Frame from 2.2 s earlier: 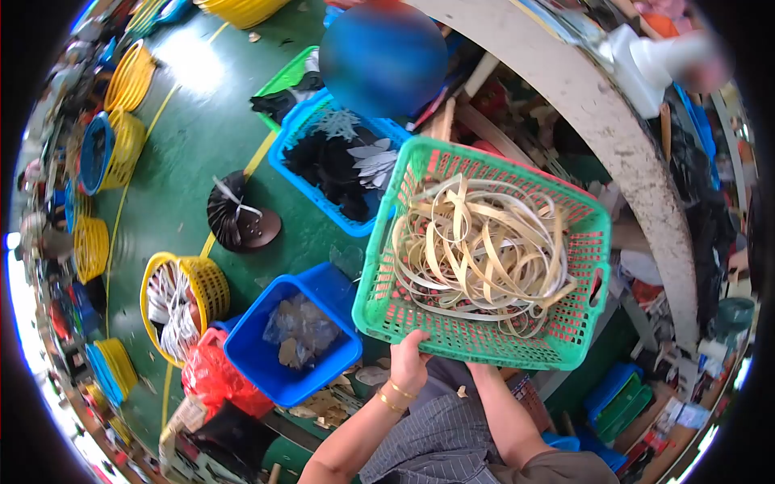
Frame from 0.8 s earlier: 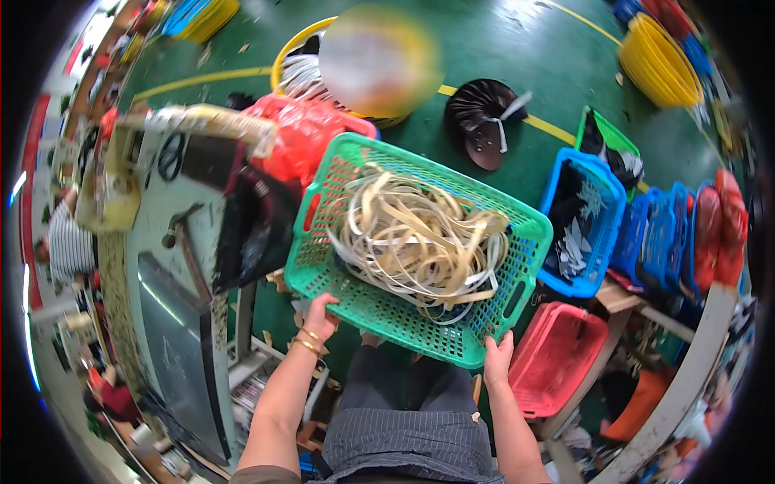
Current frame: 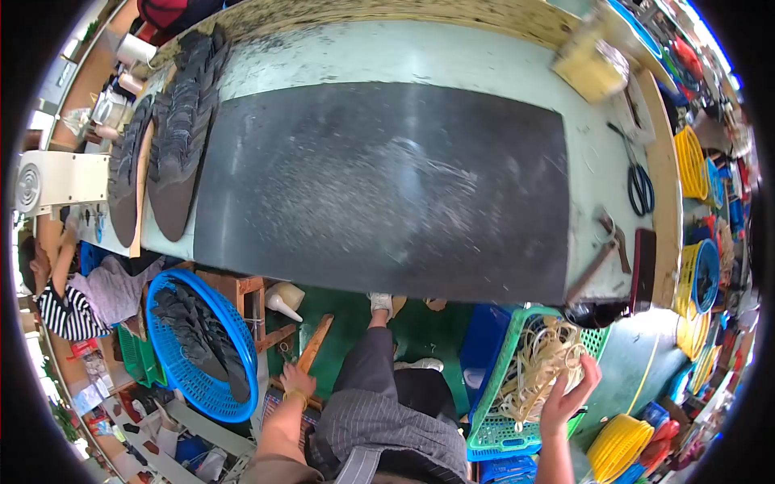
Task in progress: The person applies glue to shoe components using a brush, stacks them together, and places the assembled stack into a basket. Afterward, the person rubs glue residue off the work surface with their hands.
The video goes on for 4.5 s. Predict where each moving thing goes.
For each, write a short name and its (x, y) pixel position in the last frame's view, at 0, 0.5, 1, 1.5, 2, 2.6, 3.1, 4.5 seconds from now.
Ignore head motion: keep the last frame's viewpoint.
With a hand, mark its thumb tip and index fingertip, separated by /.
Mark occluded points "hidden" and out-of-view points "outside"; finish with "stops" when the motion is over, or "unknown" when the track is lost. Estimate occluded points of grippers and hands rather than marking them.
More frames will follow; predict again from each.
left hand: (314, 378)/(297, 366) (307, 383)/(302, 376) (328, 325)/(320, 318) (307, 277)/(306, 266) (298, 228)/(265, 190) (307, 225)/(268, 184) (304, 226)/(269, 185) (339, 136)/(313, 96)
right hand: (565, 375)/(585, 358) (481, 216)/(513, 176) (468, 226)/(512, 182) (442, 227)/(488, 176) (399, 207)/(439, 147) (350, 305)/(402, 234) (330, 128)/(379, 79) (329, 247)/(380, 177)

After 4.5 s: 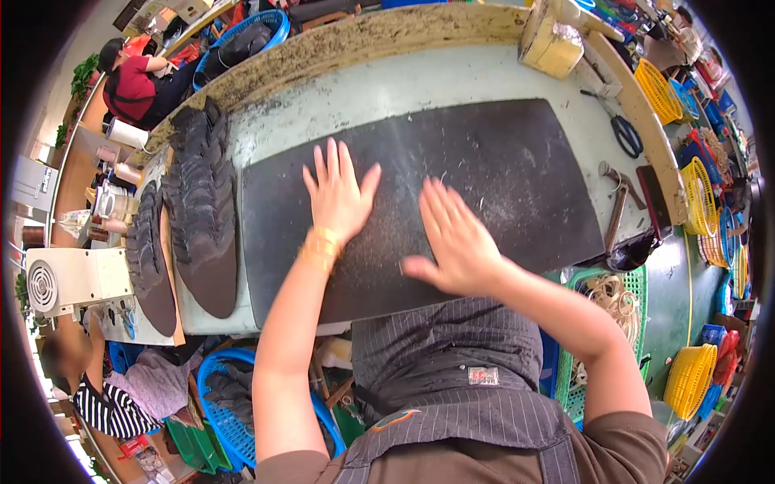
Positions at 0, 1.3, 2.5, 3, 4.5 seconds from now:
left hand: (375, 172)/(339, 143) (437, 121)/(422, 88) (464, 213)/(475, 184) (464, 368)/(487, 330) (341, 329)/(333, 318)
right hand: (407, 268)/(429, 196) (440, 321)/(445, 241) (417, 276)/(443, 203) (438, 165)/(458, 122) (518, 305)/(523, 285)

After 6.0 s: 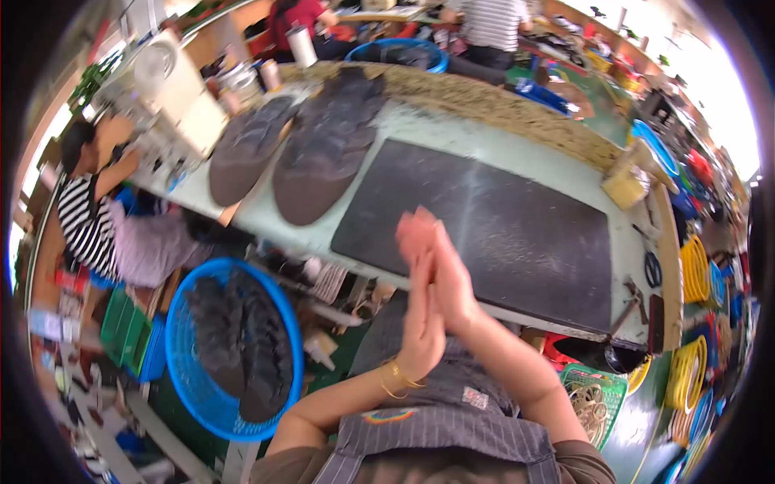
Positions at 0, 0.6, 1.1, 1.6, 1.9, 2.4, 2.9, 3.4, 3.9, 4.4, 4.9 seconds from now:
shorter fanned stack of dark shoe uppers: (248, 148) (248, 148) (248, 148) (253, 153) (247, 156) (328, 121) (403, 178) stops
left hand: (430, 292)/(417, 253) (242, 275)/(284, 243) (220, 196)/(217, 192) (219, 166)/(211, 170) (218, 167)/(221, 170) (267, 143)/(274, 138) (417, 179)/(408, 152) (417, 289)/(417, 303) (421, 337)/(416, 321) (536, 249)/(548, 221) (531, 205)/(530, 176)
right hand: (432, 233)/(414, 212) (455, 384)/(446, 362) (462, 222)/(429, 247) (282, 110)/(285, 120) (268, 115)/(270, 112) (364, 85)/(365, 80) (492, 161)/(496, 155) (496, 295)/(507, 261) (529, 239)/(552, 210) (539, 251)/(539, 215) (492, 330)/(494, 278)

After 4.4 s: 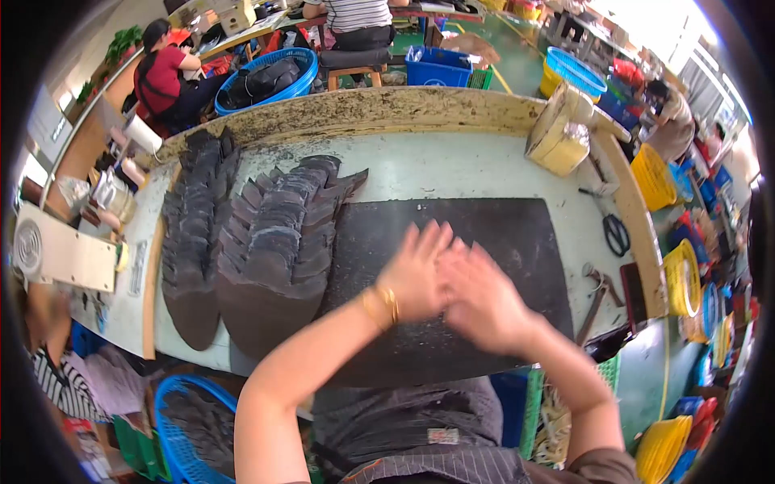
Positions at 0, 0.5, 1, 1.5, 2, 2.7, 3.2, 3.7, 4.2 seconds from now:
left hand: (453, 297)/(460, 255) (433, 239)/(423, 198) (405, 409)/(412, 380) (416, 364)/(418, 346) (407, 393)/(408, 375) (374, 411)/(378, 400) (355, 419)/(361, 412) (365, 422)/(370, 416) (392, 387)/(388, 380)
right hand: (449, 319)/(437, 275) (411, 430)/(399, 368) (430, 244)/(426, 198) (432, 210)/(428, 193) (447, 196)/(443, 187) (466, 309)/(467, 297) (428, 385)/(425, 371) (445, 419)/(444, 410) (452, 400)/(450, 391)

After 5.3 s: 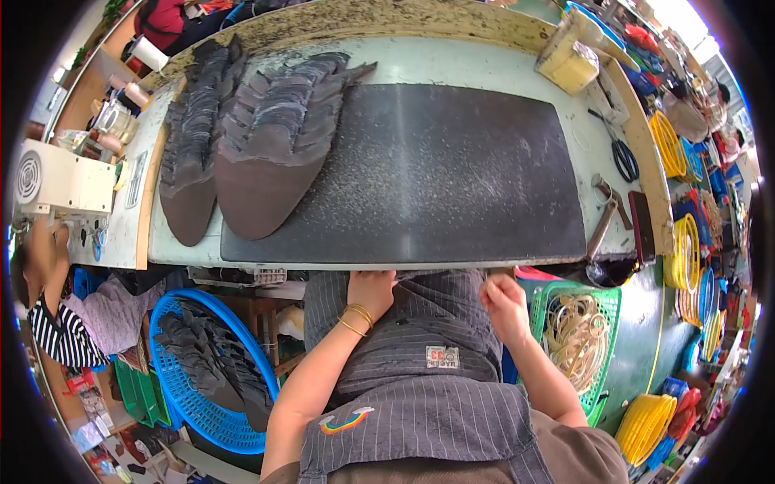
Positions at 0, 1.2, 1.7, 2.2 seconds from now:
left hand: (395, 281)/(390, 272) (355, 326)/(347, 294) (264, 307)/(252, 299) (345, 311)/(329, 277)
right hand: (492, 278)/(485, 283) (425, 348)/(415, 317) (434, 281)/(437, 268) (383, 345)/(360, 308)

